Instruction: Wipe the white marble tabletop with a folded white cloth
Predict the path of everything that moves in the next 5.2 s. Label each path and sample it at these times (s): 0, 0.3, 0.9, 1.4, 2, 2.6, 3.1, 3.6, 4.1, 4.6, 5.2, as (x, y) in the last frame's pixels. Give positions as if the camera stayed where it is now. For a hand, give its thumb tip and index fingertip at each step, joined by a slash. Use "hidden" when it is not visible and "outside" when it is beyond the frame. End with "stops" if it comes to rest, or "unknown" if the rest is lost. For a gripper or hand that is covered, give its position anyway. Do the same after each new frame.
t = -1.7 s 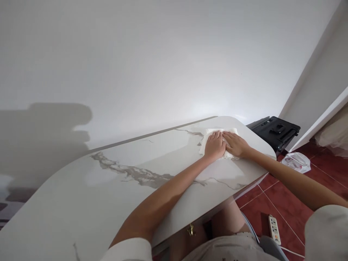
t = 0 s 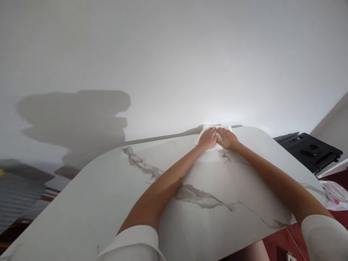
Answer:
folded white cloth: (213, 137) (177, 143) (98, 168) outside (105, 207) (126, 152) (135, 172) outside (144, 201) (144, 156) (167, 151)
left hand: (216, 134)/(218, 129) (175, 139)/(180, 134) (94, 169)/(108, 159) outside/(45, 231) (95, 202)/(107, 183) (121, 150)/(129, 142) (127, 169)/(137, 156) outside/(98, 223) (140, 196)/(148, 177) (140, 152)/(147, 144) (164, 149)/(169, 140)
right hand: (217, 137)/(217, 129) (176, 143)/(178, 134) (89, 172)/(97, 160) outside/(26, 241) (97, 212)/(100, 190) (123, 154)/(126, 143) (130, 176)/(136, 158) outside/(89, 233) (143, 207)/(143, 182) (142, 158)/(142, 145) (165, 155)/(166, 142)

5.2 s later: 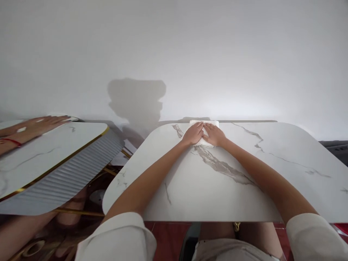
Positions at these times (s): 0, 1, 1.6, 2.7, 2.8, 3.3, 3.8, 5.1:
folded white cloth: (204, 133) (209, 178) (203, 133) (219, 172) (223, 190) (244, 162) (226, 131) (262, 200)
left hand: (202, 130)/(206, 124) (209, 172)/(211, 159) (203, 129)/(205, 125) (218, 169)/(221, 156) (221, 180)/(224, 164) (244, 159)/(244, 147) (226, 128)/(228, 123) (264, 193)/(264, 174)
right hand: (203, 135)/(204, 125) (210, 183)/(208, 162) (203, 134)/(203, 125) (220, 178)/(220, 159) (224, 191)/(222, 168) (247, 166)/(242, 150) (228, 132)/(226, 123) (269, 206)/(263, 178)

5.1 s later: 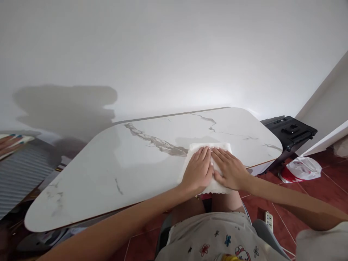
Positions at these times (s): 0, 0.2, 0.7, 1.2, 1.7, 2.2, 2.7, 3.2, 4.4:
folded white cloth: (209, 168) (220, 157) (207, 128) (202, 114) (216, 123) (228, 152) (236, 131) (220, 113) (258, 139)
left hand: (211, 162)/(212, 148) (220, 151)/(220, 140) (206, 124)/(205, 118) (203, 112)/(204, 110) (218, 120)/(218, 115) (230, 149)/(229, 137) (237, 127)/(236, 120) (222, 111)/(222, 108) (261, 136)/(261, 127)
right hand: (213, 170)/(210, 151) (222, 158)/(218, 143) (208, 129)/(204, 120) (205, 114)/(203, 108) (219, 124)/(216, 116) (233, 154)/(228, 139) (239, 131)/(234, 122) (224, 114)/(221, 108) (262, 140)/(259, 128)

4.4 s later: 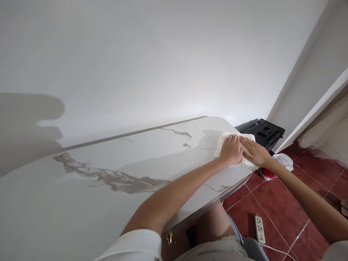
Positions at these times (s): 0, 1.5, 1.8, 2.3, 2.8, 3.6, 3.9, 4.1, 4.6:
folded white cloth: (238, 150) (95, 152) (44, 182) outside (45, 239) (108, 146) (117, 153) (103, 176) outside
left hand: (240, 147)/(239, 137) (90, 148)/(98, 139) (37, 183)/(53, 165) outside (39, 240)/(48, 208) (101, 144)/(108, 134) (109, 152)/(117, 140) (94, 176)/(104, 157) outside/(76, 227)
right hand: (242, 151)/(237, 138) (92, 152)/(93, 141) (35, 186)/(40, 168) outside (40, 248)/(33, 219) (102, 146)/(105, 135) (112, 156)/(116, 140) (97, 182)/(103, 158) outside/(75, 231)

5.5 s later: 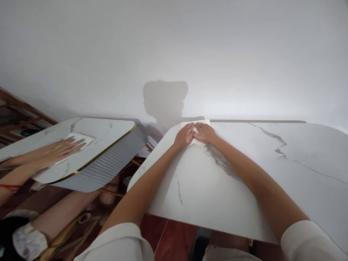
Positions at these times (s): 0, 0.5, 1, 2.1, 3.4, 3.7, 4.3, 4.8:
folded white cloth: (195, 133) (209, 127) (197, 155) (209, 144) (217, 151) (208, 174) (230, 162) (221, 131)
left hand: (194, 131)/(197, 124) (207, 127)/(210, 120) (193, 153)/(199, 142) (208, 142)/(209, 134) (216, 149)/(220, 139) (206, 174)/(210, 158) (231, 161)/(231, 147) (220, 127)/(224, 124)
right hand: (194, 133)/(195, 124) (208, 129)/(210, 120) (194, 157)/(199, 143) (210, 146)/(209, 134) (217, 153)/(220, 139) (208, 179)/(209, 159) (233, 164)/(230, 148) (224, 128)/(223, 121)

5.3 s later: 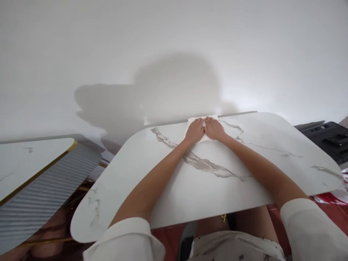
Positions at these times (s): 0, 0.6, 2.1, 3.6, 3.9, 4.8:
folded white cloth: (203, 128) (196, 171) (218, 127) (222, 122) (230, 119) (249, 172)
left hand: (202, 126)/(204, 120) (194, 169)/(196, 155) (217, 123)/(218, 118) (224, 120)/(225, 116) (232, 116)/(233, 114) (249, 167)/(247, 152)
right hand: (205, 126)/(205, 119) (198, 170)/(197, 154) (220, 124)/(219, 118) (227, 121)/(223, 114) (235, 117)/(231, 112) (254, 169)/(248, 153)

